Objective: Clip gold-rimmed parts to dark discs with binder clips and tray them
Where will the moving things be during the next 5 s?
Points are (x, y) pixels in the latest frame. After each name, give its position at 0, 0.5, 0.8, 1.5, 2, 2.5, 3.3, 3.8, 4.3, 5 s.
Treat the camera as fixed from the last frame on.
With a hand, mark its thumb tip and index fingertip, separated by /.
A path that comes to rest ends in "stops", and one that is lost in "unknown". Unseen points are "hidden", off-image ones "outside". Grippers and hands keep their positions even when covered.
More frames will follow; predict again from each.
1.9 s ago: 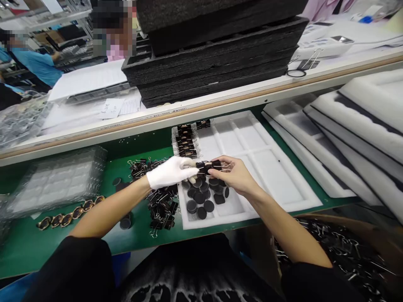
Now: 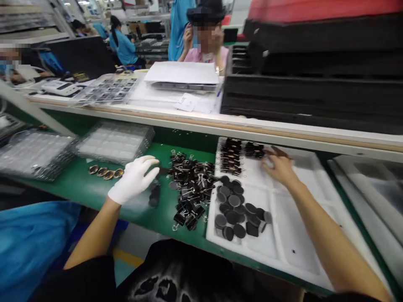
gold-rimmed part: (146, 178) (146, 178) (143, 187) (178, 192) (189, 212) (205, 212) (210, 210) (222, 205) (218, 202) (216, 205)
dark round disc: hidden (249, 212) (249, 212) (206, 203) (192, 213) (208, 212) (211, 211) (222, 204) (219, 201) (217, 205)
black binder clip: hidden hidden hidden hidden hidden hidden (198, 202) (205, 199) (213, 202) (209, 211)
left hand: (156, 169)/(158, 163) (145, 190)/(147, 177) (150, 192)/(145, 183) (178, 190)/(182, 179) (194, 221)/(201, 199) (196, 200)/(199, 188) (202, 210)/(191, 199) (197, 203)/(185, 205) (205, 207)/(197, 216) (187, 177)/(178, 186)
right hand: (263, 163)/(262, 154) (254, 221)/(252, 212) (257, 220)/(252, 207) (211, 206)/(212, 200) (199, 228)/(191, 220) (208, 212)/(209, 203) (206, 213)/(210, 207) (223, 203)/(226, 201) (218, 200)/(219, 199) (216, 205)/(212, 200)

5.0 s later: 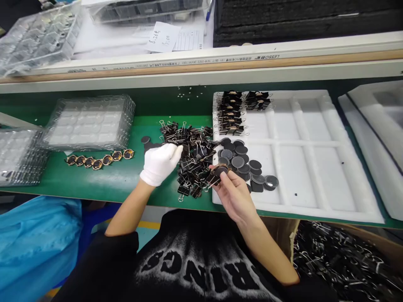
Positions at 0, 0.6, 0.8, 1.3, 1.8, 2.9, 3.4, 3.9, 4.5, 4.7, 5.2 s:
gold-rimmed part: (221, 172) (210, 186) (215, 183) (217, 190) (224, 178) hidden (258, 109) stops
dark round disc: (221, 172) (211, 184) (216, 182) (216, 189) (223, 176) hidden hidden hidden hidden hidden hidden
black binder clip: (213, 180) (209, 195) (215, 194) (227, 190) hidden hidden (264, 112) stops
black binder clip: (183, 150) (197, 175) (199, 174) (204, 190) (214, 177) hidden (252, 112) stops
gold-rimmed part: (128, 154) (128, 154) (128, 154) (128, 154) (128, 154) (128, 154) (129, 155) (131, 156) (191, 177) (196, 183) (215, 177)
dark round disc: hidden hidden hidden hidden hidden (255, 166) (258, 169) (247, 168) (201, 180) (202, 182) (217, 175)
left hand: (182, 149)/(174, 160) (197, 179)/(182, 187) (193, 176)/(178, 184) (194, 190)/(176, 194) (208, 174)/(201, 184) (256, 109)/(251, 106) (166, 139)/(164, 132) (136, 159)/(132, 159) (189, 191)/(191, 192) (189, 197)/(192, 198) (194, 160)/(187, 156)
right hand: (221, 172)/(215, 168) (209, 187)/(204, 183) (214, 182)/(206, 179) (212, 199)/(210, 199) (223, 179)/(218, 179) (257, 153)/(256, 147) (255, 173)/(253, 165) (253, 163)/(238, 162) (198, 183)/(196, 176) (199, 186)/(208, 177) (212, 178)/(214, 173)

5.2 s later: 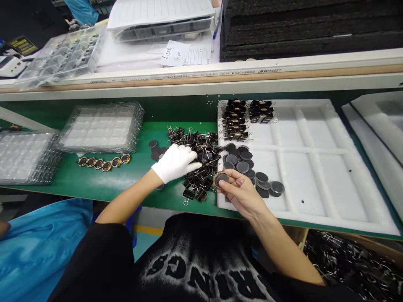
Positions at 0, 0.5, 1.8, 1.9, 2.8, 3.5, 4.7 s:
gold-rimmed part: (221, 180) (212, 182) (221, 168) (221, 167) (223, 179) (213, 191) hidden
dark round disc: (222, 179) (213, 182) (222, 168) (222, 167) (223, 178) (213, 191) hidden
black binder clip: hidden (199, 164) (213, 172) (213, 171) (221, 191) (214, 201) hidden
black binder clip: hidden hidden hidden hidden (190, 159) (199, 183) (229, 177)
left hand: (200, 164)/(193, 160) (195, 154)/(187, 164) (206, 174)/(203, 183) (207, 174)/(204, 183) (186, 153)/(185, 157) (202, 189)/(184, 187) (233, 169)/(220, 184)
right hand: (218, 181)/(220, 176) (213, 183)/(212, 177) (221, 168)/(222, 164) (221, 168)/(221, 164) (222, 175)/(214, 174) (211, 190)/(205, 193) (241, 172)/(230, 173)

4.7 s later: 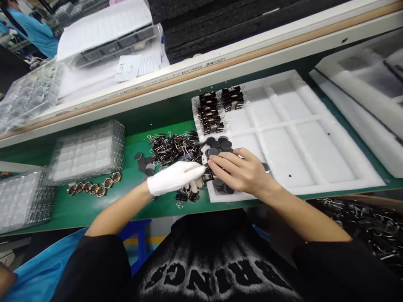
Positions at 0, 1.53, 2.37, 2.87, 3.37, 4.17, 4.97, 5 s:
black binder clip: (207, 174) (231, 116) stops
gold-rimmed part: (101, 191) (101, 191) (101, 191) (111, 198) (136, 198) (141, 195) stops
dark round disc: hidden (248, 162) (205, 180) (206, 184) (201, 187) (173, 189) (168, 199) (168, 199)
gold-rimmed part: (116, 177) (116, 177) (116, 177) (116, 177) (135, 171) stops
gold-rimmed part: (108, 183) (108, 183) (108, 183) (108, 183) (129, 179) stops
gold-rimmed part: (94, 189) (94, 189) hidden hidden (129, 192) (127, 189) stops
gold-rimmed part: (79, 187) (79, 187) (79, 187) (97, 184) (114, 181) stops
gold-rimmed part: (72, 190) (72, 190) (72, 190) (80, 190) (104, 186) stops
left hand: (205, 166)/(201, 182) (197, 129)/(195, 126) (91, 192)/(79, 192) (90, 187)/(91, 185) (116, 189)/(114, 183) (136, 196)/(134, 193) (149, 194)/(138, 189) (149, 193)/(139, 189)
right hand: (217, 166)/(209, 169) (243, 166)/(243, 161) (205, 182)/(203, 178) (203, 185)/(202, 181) (201, 187)/(198, 181) (175, 191)/(177, 185) (171, 201)/(170, 196) (171, 201)/(170, 196)

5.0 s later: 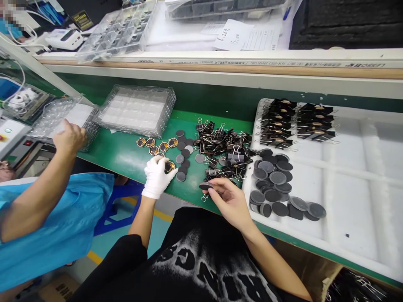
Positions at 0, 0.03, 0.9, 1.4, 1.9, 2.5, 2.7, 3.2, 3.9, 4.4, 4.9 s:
gold-rimmed part: (169, 167) (170, 168) (222, 190) (241, 185) (243, 185) (257, 176) (257, 175) (249, 176) (257, 179) (234, 186) (249, 196)
dark round disc: (206, 186) (206, 186) (222, 189) (243, 186) (244, 185) (258, 176) (258, 175) (250, 176) (258, 180) (234, 186) (250, 196)
black binder clip: hidden hidden hidden (214, 161) (225, 178) (237, 181) (237, 181) (236, 183) (249, 188) (233, 197) (234, 200)
black binder clip: hidden hidden hidden hidden hidden hidden hidden hidden (214, 157) (217, 172) (223, 170)
left hand: (175, 169)/(168, 161) (176, 169)/(169, 161) (221, 196)/(228, 178) (214, 155)/(204, 164) (229, 182)/(213, 183) (227, 183)/(215, 190) (231, 185)/(221, 195) (229, 187)/(220, 197) (193, 135)/(190, 139) (174, 116)/(167, 127) (212, 163)/(203, 176)
right hand: (209, 189)/(208, 184) (209, 189)/(208, 184) (220, 194)/(221, 177) (241, 185)/(238, 182) (240, 186)/(238, 179) (260, 174)/(255, 172) (259, 174)/(254, 172) (249, 174)/(248, 172) (259, 176)/(255, 175) (235, 184)/(228, 178) (250, 192)/(242, 185)

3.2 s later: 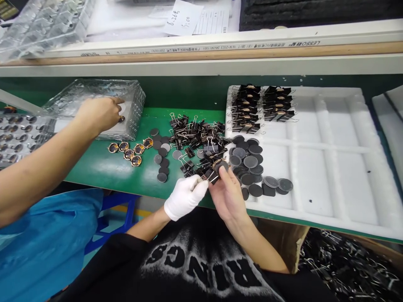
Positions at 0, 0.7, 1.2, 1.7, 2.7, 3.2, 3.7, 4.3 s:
gold-rimmed part: (221, 168) (228, 170) (207, 181) (220, 189) (219, 194) (225, 197) (225, 193) (238, 184)
dark round disc: (222, 168) (229, 170) (208, 181) (221, 188) (223, 198) (229, 201) (225, 193) (239, 184)
black binder clip: (212, 176) (223, 179) (208, 192) (209, 194) (211, 199) (217, 201) (224, 177) (240, 195)
black binder clip: hidden (189, 153) (195, 168) (196, 166) (204, 178) (200, 187) (206, 178) (214, 179)
left hand: (206, 181)/(199, 193) (163, 134)/(162, 139) (138, 116)/(135, 129) (185, 161)/(179, 176) (201, 192)/(195, 195) (205, 200)/(216, 186) (211, 179)/(207, 176) (207, 182)/(192, 185)
right hand: (220, 166)/(220, 164) (230, 166)/(227, 166) (208, 178)/(202, 174) (220, 185)/(213, 179) (221, 187)/(210, 192) (226, 190)/(213, 194) (225, 194)/(217, 194) (234, 185)/(229, 186)

